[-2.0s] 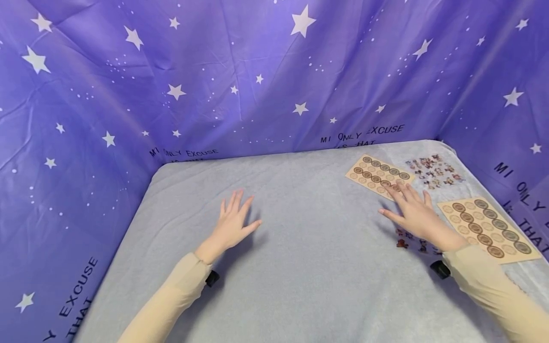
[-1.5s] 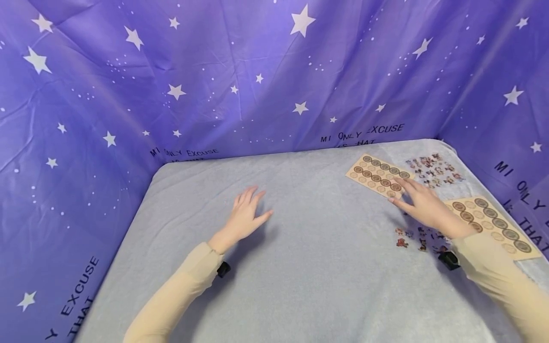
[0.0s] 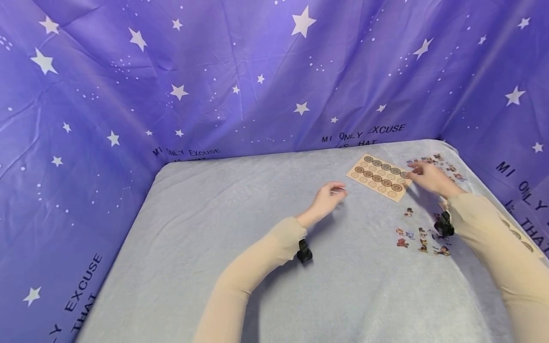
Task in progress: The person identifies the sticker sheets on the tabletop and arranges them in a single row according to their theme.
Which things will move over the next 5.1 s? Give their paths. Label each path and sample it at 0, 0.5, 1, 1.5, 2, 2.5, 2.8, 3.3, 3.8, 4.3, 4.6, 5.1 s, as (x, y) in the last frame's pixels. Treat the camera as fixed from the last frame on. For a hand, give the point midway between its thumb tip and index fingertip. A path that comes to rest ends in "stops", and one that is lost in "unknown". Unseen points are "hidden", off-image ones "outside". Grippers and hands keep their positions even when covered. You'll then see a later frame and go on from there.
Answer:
kraft sheet of round stickers: (381, 177) (381, 178) (380, 177) (383, 179) (380, 177) (374, 171) (366, 168) (348, 167) (328, 172) (307, 176) (294, 181) (270, 190)
left hand: (351, 190) (370, 189) (375, 191) (379, 191) (383, 190) (371, 185) (360, 181) (336, 178) (314, 184) (293, 188) (278, 194) (254, 203)
right hand: (413, 169) (412, 169) (410, 168) (414, 175) (411, 177) (407, 174) (400, 174) (381, 177) (358, 182) (337, 188) (323, 193) (296, 202)

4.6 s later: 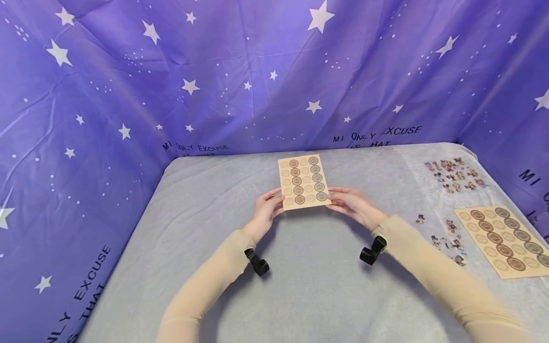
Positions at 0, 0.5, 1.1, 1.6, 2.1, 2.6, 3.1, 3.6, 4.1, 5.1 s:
kraft sheet of round stickers: (304, 181) (280, 190) (256, 199) (239, 203) (226, 204) (218, 206) stops
left hand: (287, 193) (263, 201) (238, 210) (220, 215) (207, 214) (197, 215) (197, 215) (195, 216) (195, 217) (208, 207)
right hand: (333, 194) (306, 202) (279, 212) (261, 216) (247, 218) (237, 221) (234, 221) (234, 221) (236, 222) (268, 211)

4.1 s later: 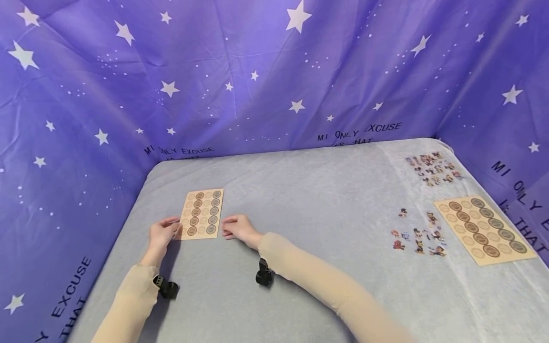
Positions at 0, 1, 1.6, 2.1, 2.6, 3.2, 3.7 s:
left hand: (180, 222) (194, 211) (213, 207) (241, 200) (271, 195) (311, 199) (349, 209)
right hand: (223, 225) (254, 213) (274, 206) (298, 200) (329, 196) (369, 196) (408, 200)

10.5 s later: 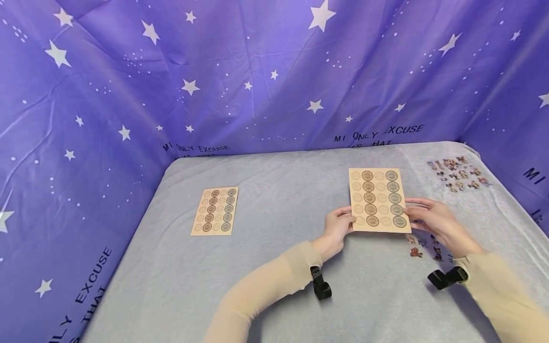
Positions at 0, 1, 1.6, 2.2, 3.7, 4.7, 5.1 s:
kraft sheet of round stickers: (378, 199) (329, 194) (303, 196) (282, 198) (259, 209) stops
left hand: (361, 214) (312, 208) (287, 210) (266, 212) (242, 222) (238, 216) (245, 213)

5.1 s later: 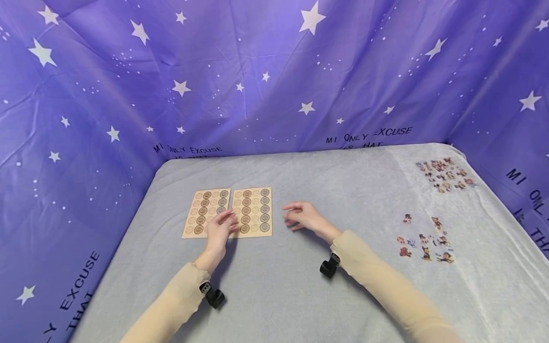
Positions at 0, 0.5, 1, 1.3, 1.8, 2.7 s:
left hand: (236, 215) (249, 211) (268, 210) (280, 211) (304, 211) (363, 219)
right hand: (288, 214) (305, 211) (325, 210) (342, 208) (377, 203) (443, 217)

